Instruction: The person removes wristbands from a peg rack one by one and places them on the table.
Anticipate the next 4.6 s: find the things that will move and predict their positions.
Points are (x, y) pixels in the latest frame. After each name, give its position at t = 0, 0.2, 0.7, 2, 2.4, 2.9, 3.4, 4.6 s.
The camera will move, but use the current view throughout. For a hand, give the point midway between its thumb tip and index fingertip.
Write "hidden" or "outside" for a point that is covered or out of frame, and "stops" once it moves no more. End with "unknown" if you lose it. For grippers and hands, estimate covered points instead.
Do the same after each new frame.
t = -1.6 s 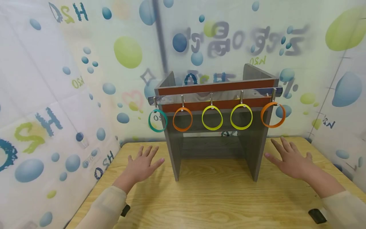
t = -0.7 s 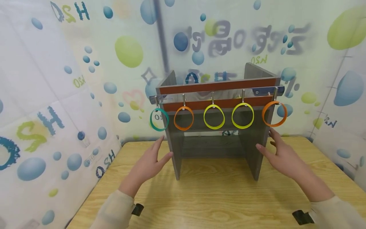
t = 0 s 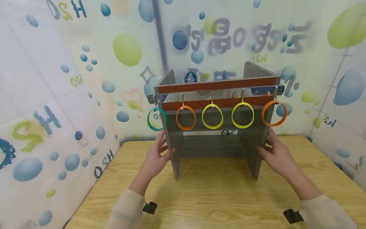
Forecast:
teal wristband: (157, 120) (157, 120) (157, 120) (157, 119) (157, 118) (166, 132) (207, 159) (256, 188)
left hand: (168, 138) (167, 139) (167, 138) (152, 129) (148, 124) (155, 131) (195, 155) (244, 184)

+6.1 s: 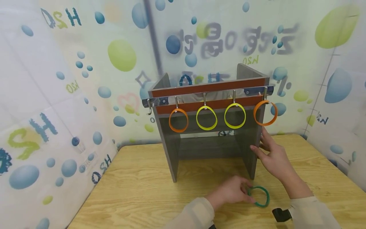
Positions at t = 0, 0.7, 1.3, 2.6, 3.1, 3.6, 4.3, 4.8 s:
orange wristband: (178, 121) (178, 121) (178, 121) (177, 116) (186, 126) (220, 160) (234, 189) (236, 191)
left hand: (252, 194) (222, 149) (175, 127) (168, 122) (176, 132) (212, 158) (228, 185) (229, 187)

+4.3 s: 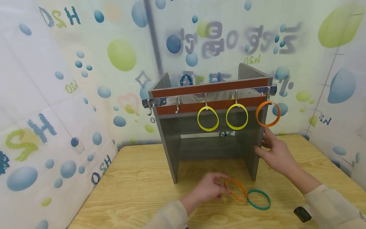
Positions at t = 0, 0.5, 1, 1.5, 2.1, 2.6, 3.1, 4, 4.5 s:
left hand: (229, 186) (230, 189) (232, 193) (232, 195) (231, 197) (231, 196) (225, 179) (205, 128) (203, 129)

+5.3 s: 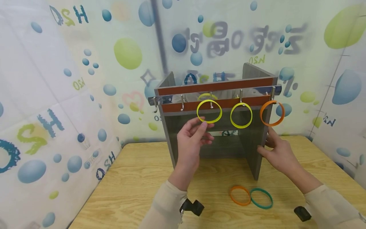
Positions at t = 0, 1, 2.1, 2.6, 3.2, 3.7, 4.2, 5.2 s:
yellow wristband: (209, 111) (216, 130) (218, 182) (221, 193) (223, 195) stops
left hand: (203, 121) (208, 139) (208, 184) (211, 193) (214, 195) (214, 193) (215, 194) (213, 189)

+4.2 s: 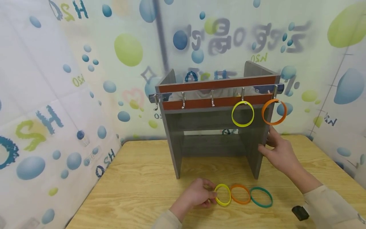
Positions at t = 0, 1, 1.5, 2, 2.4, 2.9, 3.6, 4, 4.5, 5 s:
yellow wristband: (243, 114) (243, 114) (243, 114) (243, 114) (243, 114) (243, 114) (245, 112) (244, 110) (243, 112) (233, 126)
left hand: (215, 193) (213, 188) (224, 155) (233, 133) (235, 126) (235, 124) (233, 118) (232, 115) (231, 118) (221, 131)

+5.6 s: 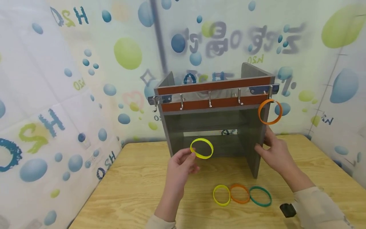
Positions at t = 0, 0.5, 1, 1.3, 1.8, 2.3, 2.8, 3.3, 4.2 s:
yellow wristband: (202, 148) (187, 177) (197, 181) (200, 188) (204, 196) stops
left hand: (193, 152) (183, 170) (186, 179) (190, 186) (194, 192) (196, 195) (195, 194) (194, 193) (192, 190)

